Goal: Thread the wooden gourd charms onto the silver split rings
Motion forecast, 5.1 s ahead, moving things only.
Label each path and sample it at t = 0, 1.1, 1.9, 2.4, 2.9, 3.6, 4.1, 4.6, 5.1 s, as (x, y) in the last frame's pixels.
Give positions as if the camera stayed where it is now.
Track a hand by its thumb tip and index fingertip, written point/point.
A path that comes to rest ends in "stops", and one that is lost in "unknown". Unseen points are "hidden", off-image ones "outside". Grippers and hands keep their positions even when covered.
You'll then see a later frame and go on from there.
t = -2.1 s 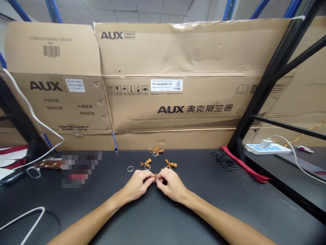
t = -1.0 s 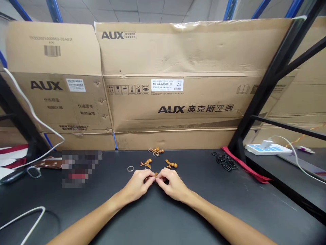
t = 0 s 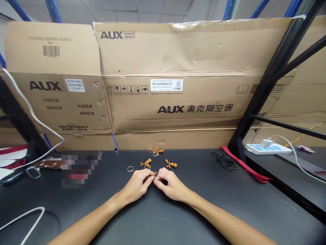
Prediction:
wooden gourd charm: (155, 175) (153, 173) (151, 181) (165, 167) hidden hidden hidden hidden (167, 168)
wooden gourd charm: (147, 163) (147, 163) (147, 163) (149, 162) (157, 178) (157, 178) (157, 179) (156, 177) (154, 181)
silver split ring: (155, 178) (156, 174) (142, 164) (139, 166) (137, 168) stops
silver split ring: (148, 167) (148, 167) (148, 167) (148, 168) (155, 181) hidden hidden (154, 178) (152, 175)
left hand: (154, 177)/(156, 181) (152, 175)/(154, 178) (142, 166)/(142, 169) (147, 172)/(150, 171) (153, 182)/(154, 183) (154, 184)/(158, 182) (155, 180)/(157, 178) (153, 175)/(153, 180) (153, 172)/(155, 171)
right hand: (155, 180)/(158, 186) (157, 174)/(157, 180) (154, 187)/(148, 180) (165, 170)/(162, 164) (160, 176)/(158, 178) (159, 174)/(159, 178) (158, 174)/(157, 177) (157, 173)/(156, 175) (157, 177)/(155, 179)

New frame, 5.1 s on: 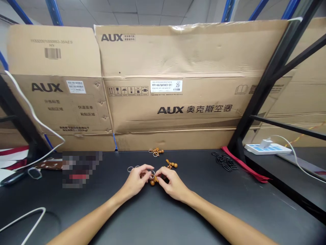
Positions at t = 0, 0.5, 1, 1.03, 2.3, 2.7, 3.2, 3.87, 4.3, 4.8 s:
wooden gourd charm: (154, 181) (155, 182) (154, 179) (154, 179) (154, 180) (155, 180) (162, 171) hidden hidden hidden
silver split ring: (152, 175) (152, 177) (153, 177) (153, 177) (152, 177) (153, 177) (145, 170) hidden hidden (128, 170)
left hand: (153, 172)/(155, 171) (152, 176)/(153, 182) (151, 176)/(152, 174) (151, 176)/(152, 175) (150, 174)/(149, 180) (150, 175)/(150, 180) (143, 171)/(141, 176) (144, 170)/(146, 167) (136, 164)/(139, 161) (163, 164)/(161, 157)
right hand: (157, 177)/(155, 179) (154, 185)/(154, 181) (157, 178)/(155, 182) (157, 178)/(155, 182) (156, 180)/(154, 183) (156, 180)/(153, 183) (162, 171)/(158, 172) (161, 173)/(159, 166) (169, 165)/(167, 164) (170, 163)/(169, 161)

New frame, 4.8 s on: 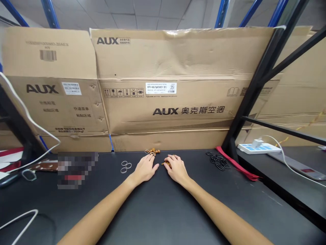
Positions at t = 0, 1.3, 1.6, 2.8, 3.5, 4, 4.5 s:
wooden gourd charm: (156, 152) (155, 179) stops
left hand: (159, 164)/(157, 157) (146, 180)/(148, 184) (148, 183)/(147, 185) (145, 180)/(148, 183) (148, 183)/(147, 185) stops
right hand: (166, 163)/(165, 161) (153, 179)/(153, 181) (154, 179)/(153, 180) (154, 182)/(152, 183) stops

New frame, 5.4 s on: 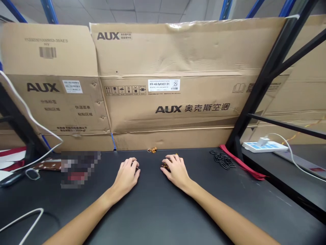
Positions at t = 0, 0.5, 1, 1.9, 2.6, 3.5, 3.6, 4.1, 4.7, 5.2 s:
wooden gourd charm: (153, 150) (154, 150) (152, 170) (156, 175) (155, 178) (151, 177) (151, 178) (151, 179) (153, 179) (158, 169)
silver split ring: hidden hidden (125, 184) (125, 172) stops
silver split ring: (149, 150) (150, 150) (150, 157) (151, 177) (150, 180) (153, 180) (152, 180) (152, 180) (151, 180) (141, 172)
left hand: (137, 169)/(139, 169) (155, 157)/(154, 152) (151, 188)/(155, 178) (149, 184)/(146, 171) (149, 181)/(150, 185) (151, 180)/(151, 185) (151, 180)/(152, 185) (150, 183)/(151, 186) (150, 183)/(152, 187) (141, 173)/(140, 176)
right hand: (162, 167)/(163, 163) (164, 165)/(164, 162) (159, 176)/(151, 170) (156, 177)/(154, 175) (156, 179)/(154, 178) (155, 178)/(155, 182) (154, 180)/(154, 181) (155, 182)/(155, 182) (158, 177)/(156, 180) (160, 172)/(157, 173)

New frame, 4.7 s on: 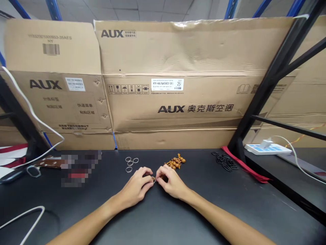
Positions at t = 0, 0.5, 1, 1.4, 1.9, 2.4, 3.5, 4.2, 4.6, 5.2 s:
wooden gourd charm: (155, 179) (160, 169) (166, 167) (166, 164) (172, 164) (177, 163) stops
silver split ring: (153, 180) (142, 171) hidden hidden hidden (120, 171) (120, 171) (120, 171) (131, 170) (146, 168)
left hand: (152, 183)/(154, 187) (143, 173)/(141, 175) (140, 167)/(142, 160) (137, 165)/(138, 160) (136, 164)/(135, 159) (151, 182)/(152, 169) unknown
right hand: (159, 178)/(158, 180) (162, 172)/(159, 173) (161, 171)/(164, 160) (167, 165)/(166, 167) (170, 162)/(168, 159) (157, 179)/(154, 167) unknown

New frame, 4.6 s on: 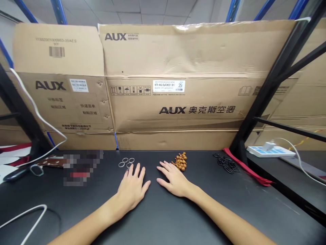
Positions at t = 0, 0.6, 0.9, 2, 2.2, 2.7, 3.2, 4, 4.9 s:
wooden gourd charm: (178, 164) (178, 164) (175, 163) (167, 169) (161, 174) (160, 173) (163, 175) (160, 178) (157, 183)
silver split ring: (132, 170) (147, 169) (147, 169) (146, 169) (147, 169) (147, 171) (147, 174) (152, 174) (154, 178)
left hand: (149, 181)/(145, 168) (151, 182)/(151, 170) (151, 182)/(150, 169) (151, 182)/(150, 170) (150, 180)/(152, 170) (148, 177)/(151, 171) (146, 174)/(147, 178) (150, 174)/(153, 180) (155, 179)/(156, 186)

